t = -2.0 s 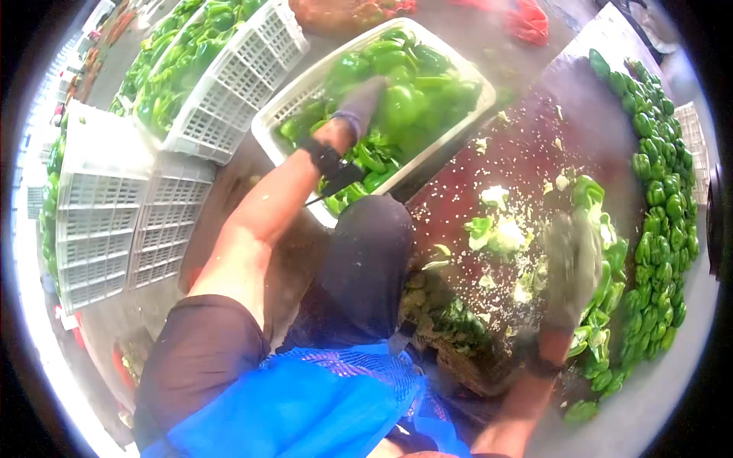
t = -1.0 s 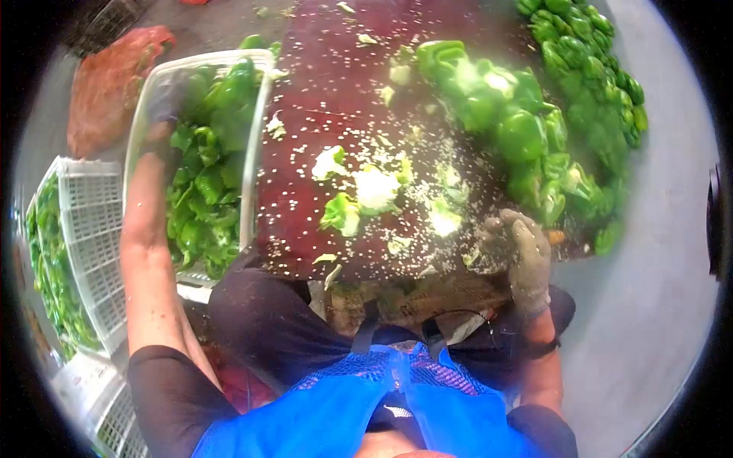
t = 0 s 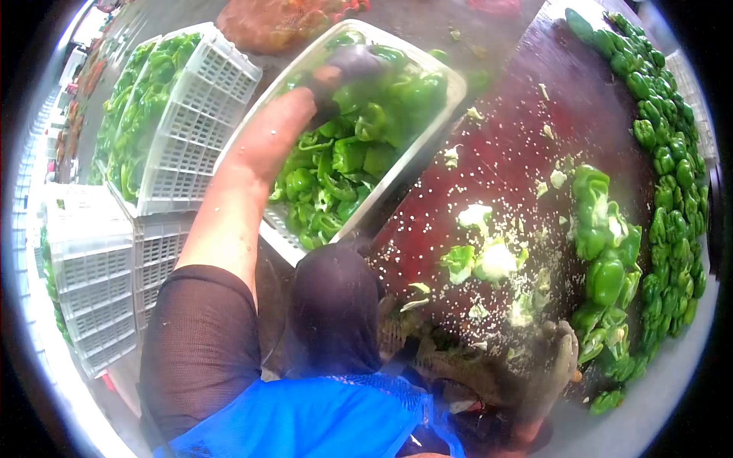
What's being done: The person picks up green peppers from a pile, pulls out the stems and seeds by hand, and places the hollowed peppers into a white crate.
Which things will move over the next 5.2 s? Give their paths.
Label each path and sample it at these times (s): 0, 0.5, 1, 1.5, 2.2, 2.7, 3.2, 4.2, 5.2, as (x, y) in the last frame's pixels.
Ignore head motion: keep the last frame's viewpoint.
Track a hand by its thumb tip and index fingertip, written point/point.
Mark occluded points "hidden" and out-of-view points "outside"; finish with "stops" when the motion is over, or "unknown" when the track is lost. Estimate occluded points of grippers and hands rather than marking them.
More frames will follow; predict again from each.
green bell pepper: hidden (484, 110) (599, 298) (578, 370) (594, 412) (599, 408) (538, 410) hidden hidden
left hand: (388, 71)/(375, 57) (480, 83)/(486, 72) (596, 257)/(632, 239) (584, 269)/(613, 256) (503, 344)/(507, 327) (540, 346)/(544, 324) (508, 423)/(570, 409) (391, 57)/(368, 26) (324, 71)/(320, 50)
right hand: (572, 340)/(563, 324) (577, 275)/(544, 239) (605, 334)/(614, 294) (556, 392)/(577, 378) (538, 430)/(556, 414) (544, 441)/(559, 421) (547, 417)/(552, 388) (489, 337)/(475, 319) (466, 318)/(457, 307)

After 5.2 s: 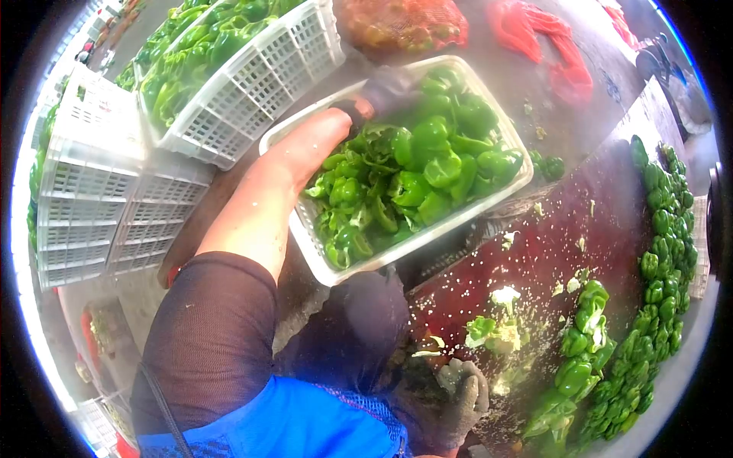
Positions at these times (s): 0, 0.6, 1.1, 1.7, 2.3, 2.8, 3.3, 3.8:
left hand: (427, 100)/(430, 77) (396, 54)/(390, 34) (450, 127)/(420, 88) (393, 123)/(388, 93) (406, 112)/(407, 106) (362, 124)/(356, 115) (422, 428)/(445, 412) (539, 444)/(543, 441)
right hand: (472, 379)/(465, 367) (480, 376)/(470, 362) (476, 379)/(469, 365) (528, 423)/(524, 412) (514, 418)/(509, 407) (497, 426)/(493, 414) outside (533, 431)/(535, 419)

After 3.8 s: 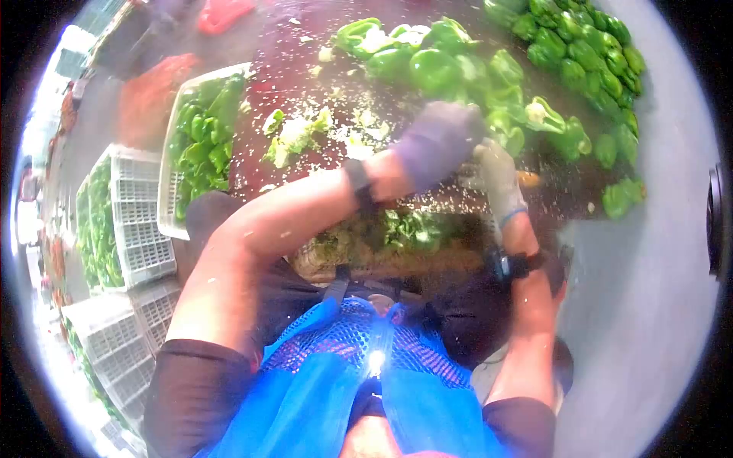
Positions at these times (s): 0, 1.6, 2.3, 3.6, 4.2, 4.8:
split green bell pepper: hidden (481, 145) (448, 138) (420, 106) (431, 123) (444, 137)
left hand: (474, 137)/(472, 129) (485, 171)/(494, 150) (430, 131)/(421, 129) (410, 123)/(411, 106) (429, 116)/(416, 102) (439, 137)/(434, 133)
right hand: (477, 144)/(472, 137) (491, 130)/(479, 121) (472, 122)/(457, 123) (499, 108)/(477, 105) (453, 141)/(450, 117) (457, 147)/(449, 136)

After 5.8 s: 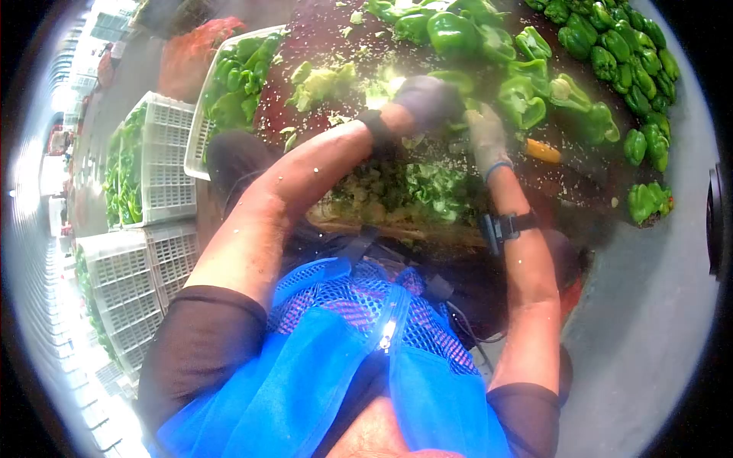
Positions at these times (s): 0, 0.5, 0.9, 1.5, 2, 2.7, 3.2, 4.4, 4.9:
split green bell pepper: (460, 92) (456, 90) (457, 92) (519, 44) (499, 37) (353, 112) (309, 123) (213, 88) hidden
left hand: (451, 110)/(445, 106) (452, 104)/(469, 98) (474, 112)/(465, 104) (351, 37)/(354, 32) (390, 16)/(406, 14) (317, 126)/(327, 85) (281, 126)/(307, 105) (203, 97)/(197, 82) (243, 96)/(247, 78)
right hand: (466, 111)/(463, 103) (465, 111)/(466, 98) (467, 112)/(462, 105) (534, 53)/(554, 34) (525, 39)/(542, 20) (377, 93)/(367, 67) (311, 66)/(323, 58) (390, 108)/(359, 118) (417, 139)/(393, 146)

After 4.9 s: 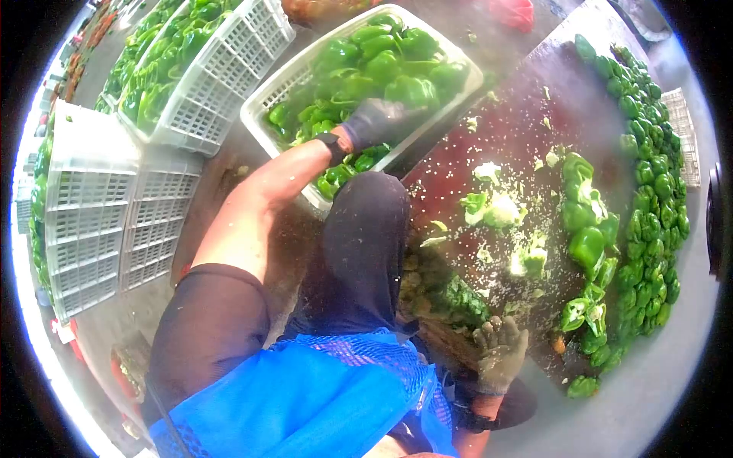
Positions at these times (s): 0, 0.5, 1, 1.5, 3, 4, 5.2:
large green bell pepper: (586, 247) (586, 247) (586, 247) (593, 260) (584, 328) (578, 323) (568, 329)
left hand: (399, 111)/(423, 101) (422, 109)/(431, 85) (579, 236)/(582, 219) (588, 269)/(597, 239) (576, 278)/(572, 261) (572, 362)/(574, 341) (529, 313)/(528, 299)
right hand: (530, 332)/(510, 319) (527, 335)/(511, 324) (580, 308)/(578, 296) (592, 288)/(589, 275) (601, 345)/(595, 323) (570, 332)/(567, 321) (586, 341)/(585, 318)

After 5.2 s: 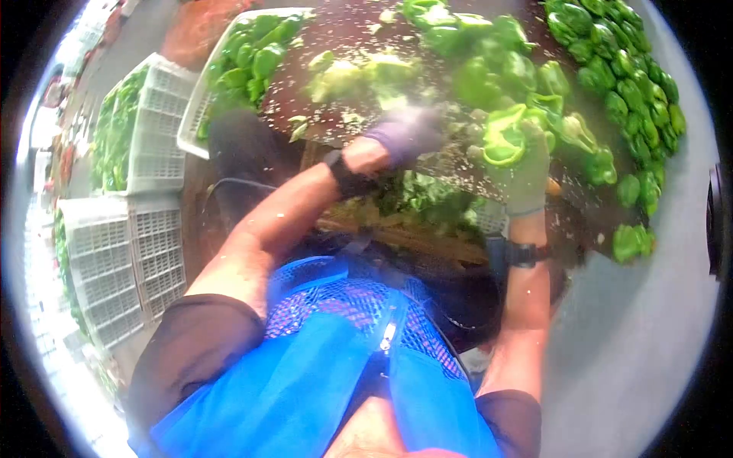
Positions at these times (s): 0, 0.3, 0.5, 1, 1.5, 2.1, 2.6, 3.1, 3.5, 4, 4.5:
large green bell pepper: (505, 135) (516, 140) (507, 139) (523, 140) (514, 151) (562, 136) (509, 139) (474, 146) (491, 148) stops
green pepper half: (475, 80) (475, 80) (475, 80) (475, 80) (475, 80) (475, 80) (445, 135) (461, 116) (479, 112) (491, 111) (484, 109)
left hand: (438, 143)/(433, 133) (471, 125)/(468, 109) (495, 161)/(501, 145) (476, 136)/(474, 114) (480, 112)/(492, 110) (480, 70)/(465, 65) (472, 115)/(466, 87) (451, 109)/(446, 106) (476, 129)/(481, 103) (481, 129)/(473, 119) (454, 139)/(460, 121)
right hand: (525, 124)/(507, 104) (536, 127)/(515, 105) (519, 131)/(510, 121) (549, 132)/(525, 107) (534, 135)/(511, 113) (588, 128)/(575, 104) (526, 118)/(511, 108) (492, 122)/(477, 115) (502, 120)/(494, 114) (504, 123)/(493, 124) (505, 124)/(490, 116)

